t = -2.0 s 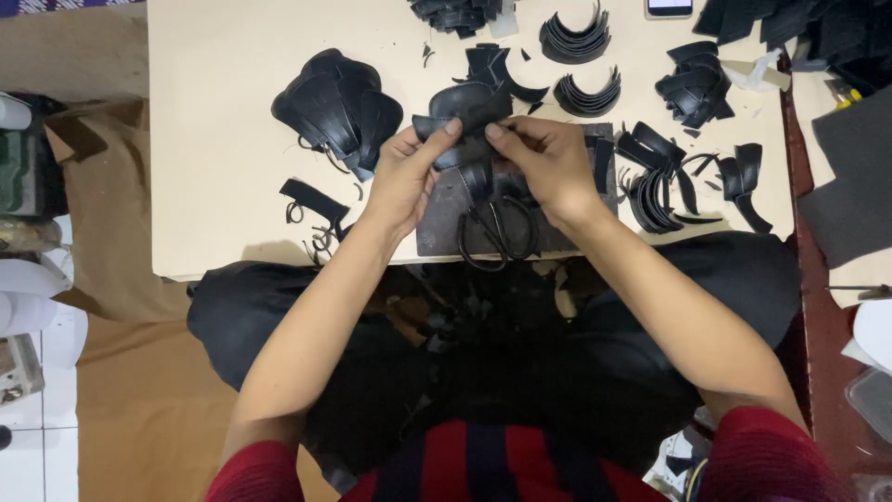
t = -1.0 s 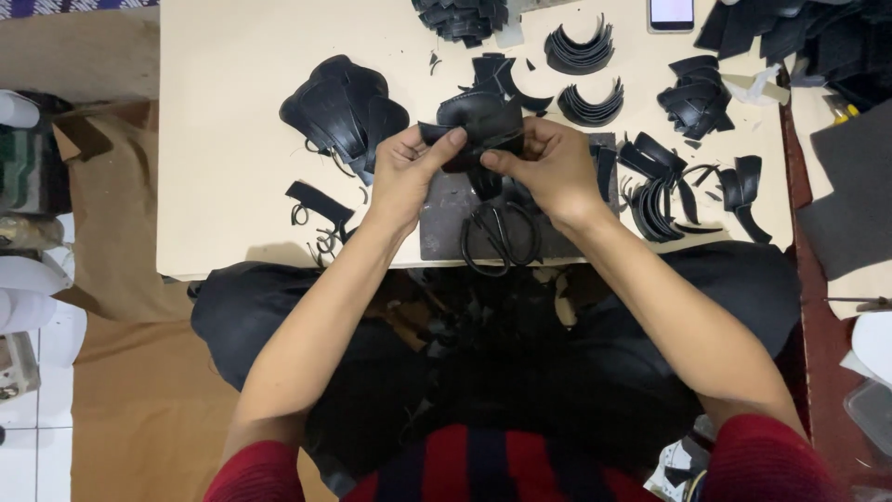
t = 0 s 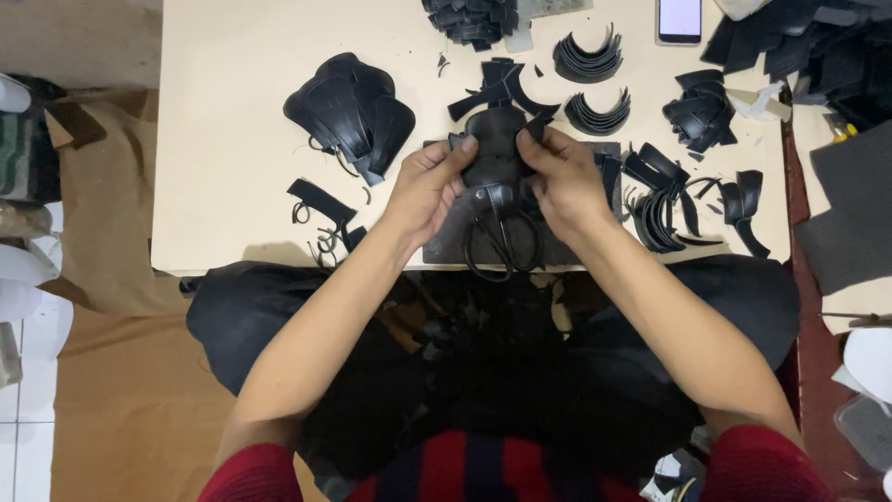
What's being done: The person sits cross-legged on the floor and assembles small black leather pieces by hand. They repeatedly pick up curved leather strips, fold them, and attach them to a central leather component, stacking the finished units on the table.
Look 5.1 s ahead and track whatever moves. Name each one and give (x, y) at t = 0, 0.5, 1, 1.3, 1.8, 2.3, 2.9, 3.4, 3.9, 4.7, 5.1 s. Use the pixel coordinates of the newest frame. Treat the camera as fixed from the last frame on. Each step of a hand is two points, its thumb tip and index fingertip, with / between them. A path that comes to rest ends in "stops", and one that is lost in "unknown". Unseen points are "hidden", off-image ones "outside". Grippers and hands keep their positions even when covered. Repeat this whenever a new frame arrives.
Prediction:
woven black leather assembly: (493, 148) (493, 144) (497, 137) (495, 135) (504, 158) (493, 156) (491, 152) (482, 149) (456, 130) (463, 120) (461, 127)
curved black leather strip: (750, 240) (750, 240) (750, 240) (750, 240) (750, 240) (750, 240) (750, 240) (763, 238) (752, 229) (521, 162) (513, 177)
left hand: (481, 135)/(477, 147) (451, 130)/(455, 147) (489, 153)/(484, 143) (467, 152)/(465, 155) (498, 172)/(492, 174) (489, 178)/(491, 161) (488, 171)/(483, 165) (477, 168)/(480, 157) (457, 146)/(446, 150) (490, 161)/(479, 142) (464, 173)/(456, 161)
right hand: (515, 127)/(511, 131) (520, 138)/(524, 142) (503, 156)/(510, 137) (521, 149)/(528, 141) (531, 174)/(531, 168) (709, 139)/(711, 137) (715, 193)/(749, 182) (741, 236)/(761, 234) (731, 237)/(768, 223) (499, 161)/(507, 140) (486, 172)/(493, 165)

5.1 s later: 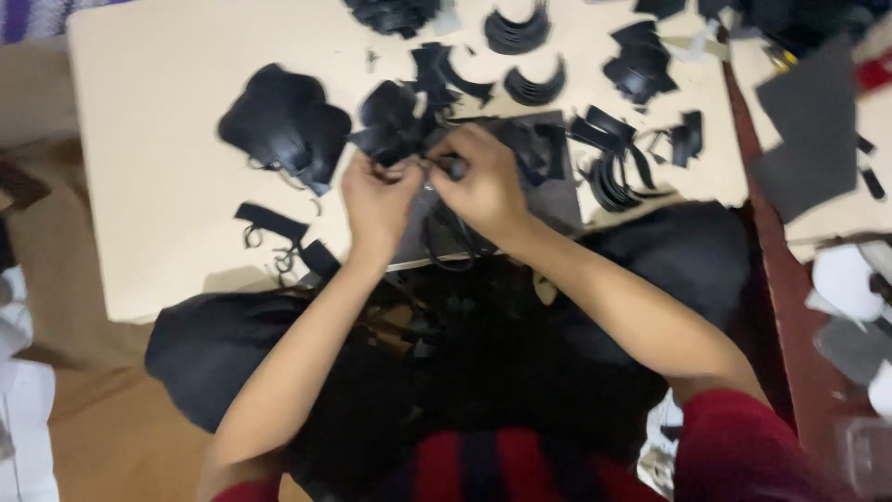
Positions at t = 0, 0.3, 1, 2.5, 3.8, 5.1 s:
woven black leather assembly: (392, 123) (393, 113) (377, 104) (391, 107) (406, 107) (414, 100)
curved black leather strip: (447, 166) (456, 148) (428, 155) (435, 149) (440, 147) (414, 148)
left hand: (407, 168)/(397, 157) (415, 156)/(397, 145) (409, 148)/(400, 135) (419, 152)/(407, 138) (422, 156)/(425, 148) (417, 149)/(394, 131)
right hand: (425, 164)/(429, 156) (421, 149)/(424, 139) (432, 160)/(416, 138) (434, 138)/(429, 128) (434, 138)/(436, 138) (438, 139)/(440, 140)

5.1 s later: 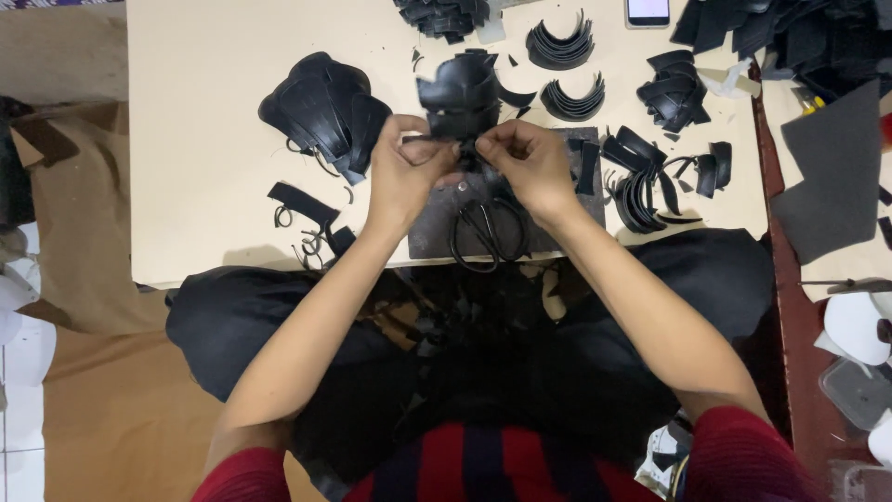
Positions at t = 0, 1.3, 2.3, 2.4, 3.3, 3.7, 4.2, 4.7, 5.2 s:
woven black leather assembly: (461, 100) (467, 92) (439, 105) (438, 102) (448, 116) (456, 114) (453, 129) outside hidden
curved black leather strip: (463, 145) (485, 141) (465, 146) (463, 143) hidden hidden hidden hidden hidden
left hand: (459, 148)/(437, 128) (448, 141)/(450, 138) (461, 131)/(455, 126) (460, 130)/(452, 127) (469, 163)/(460, 141) (470, 164)/(463, 143) (445, 132)/(447, 131) (428, 148)/(435, 148) (374, 141)/(352, 119)
right hand: (480, 140)/(481, 142) (484, 155)/(484, 143) (492, 134)/(477, 140) (488, 141)/(476, 145) (485, 149)/(489, 148) (477, 152)/(480, 140) (469, 162)/(476, 143) outside (500, 115)/(496, 104)

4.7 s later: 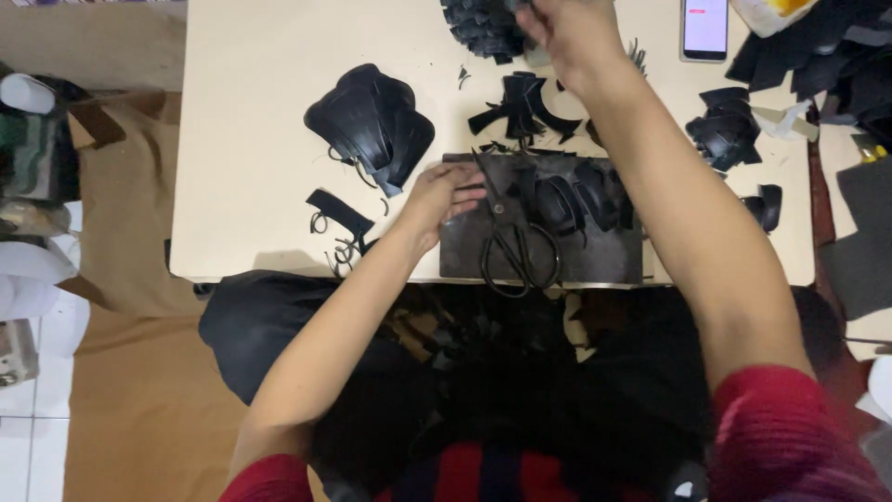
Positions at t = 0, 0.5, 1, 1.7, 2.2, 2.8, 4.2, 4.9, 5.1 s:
tapered slitted black leather piece: hidden (389, 126) (514, 159) (524, 208) (524, 205) (520, 208) (481, 185) stops
left hand: (470, 169)/(477, 168) (414, 155)/(396, 132) (516, 175)/(505, 161) (525, 194)/(529, 188) (522, 202)/(519, 188) (514, 201)/(514, 188) (478, 177)/(475, 165) stops
right hand: outside (549, 144)/(545, 132) (525, 164)/(532, 163) (538, 194)/(537, 193) (529, 210)/(539, 196) (522, 208)/(526, 198) (606, 144)/(614, 137) (603, 91)/(608, 80) (597, 86)/(603, 74)

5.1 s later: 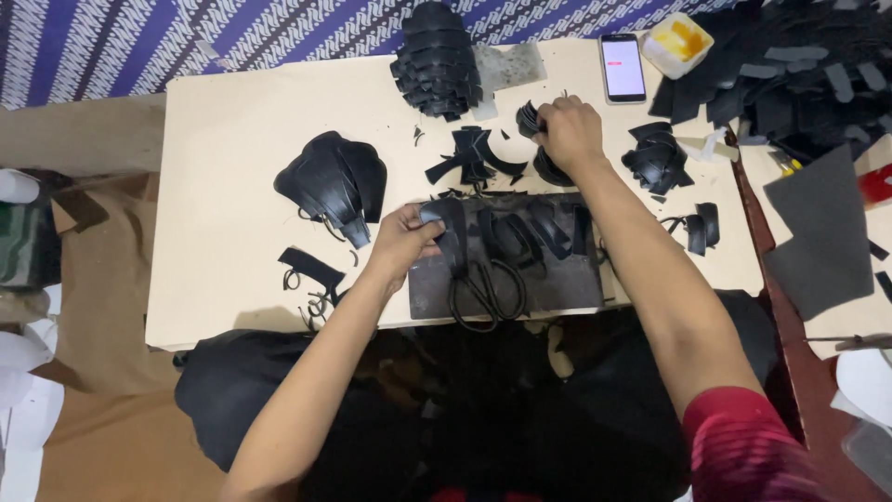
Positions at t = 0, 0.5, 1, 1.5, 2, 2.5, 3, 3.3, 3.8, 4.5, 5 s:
tapered slitted black leather piece: (446, 230) (452, 233) (471, 210) (470, 219) (460, 221) (470, 229) stops
curved black leather strip: hidden (537, 121) (499, 217) (503, 227) (487, 222) (506, 223) (502, 225) (507, 221) (505, 230) (510, 229) (505, 234)
left hand: (444, 225)/(438, 214) (451, 231)/(447, 221) (473, 211)/(464, 199) (475, 221)/(469, 210) (464, 218)/(464, 202) (471, 228)/(472, 207) (469, 223)/(468, 208) (477, 226)/(476, 205) (468, 224)/(469, 205) (470, 226)/(468, 225) (472, 230)/(464, 222)
right hand: (540, 134)/(544, 123) (548, 126)/(547, 122) (502, 216)/(502, 211) (486, 215)/(490, 201) (474, 212)/(474, 204) (483, 219)/(487, 216) (480, 213)/(482, 210) (482, 208)/(484, 209) (482, 224)/(486, 217) (479, 225)/(482, 216) (479, 230)/(485, 223)

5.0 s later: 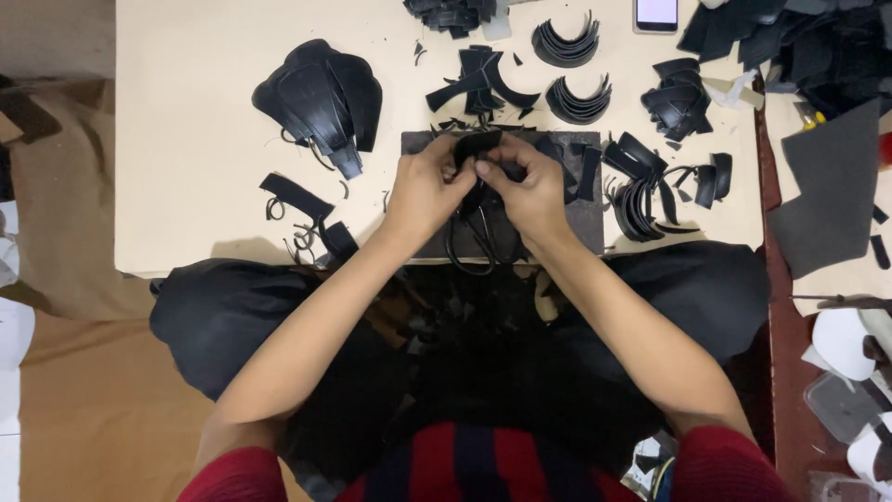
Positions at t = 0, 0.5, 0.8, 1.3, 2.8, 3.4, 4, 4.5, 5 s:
tapered slitted black leather piece: (475, 165) (466, 161) (474, 159) (474, 167) (473, 170) (473, 176) (472, 157) (471, 155) (477, 146)
curved black leather strip: (507, 169) (507, 157) (516, 165) (518, 164) (515, 160) (512, 168) (508, 141) (511, 143) (491, 134)
left hand: (474, 161)/(465, 153) (466, 155)/(474, 150) (470, 154)/(478, 155) (466, 168)/(475, 172) (476, 157)/(470, 149) (476, 177)/(473, 171) (457, 148)/(461, 143) (455, 152)/(456, 148) (437, 155)/(452, 122)
right hand: (480, 163)/(487, 155) (481, 149)/(483, 143) (489, 157)/(487, 147) (498, 162)/(497, 154) (482, 164)/(494, 156) (482, 186)/(498, 178) (564, 99)/(511, 132) (496, 145)/(496, 146) (509, 142)/(502, 130)

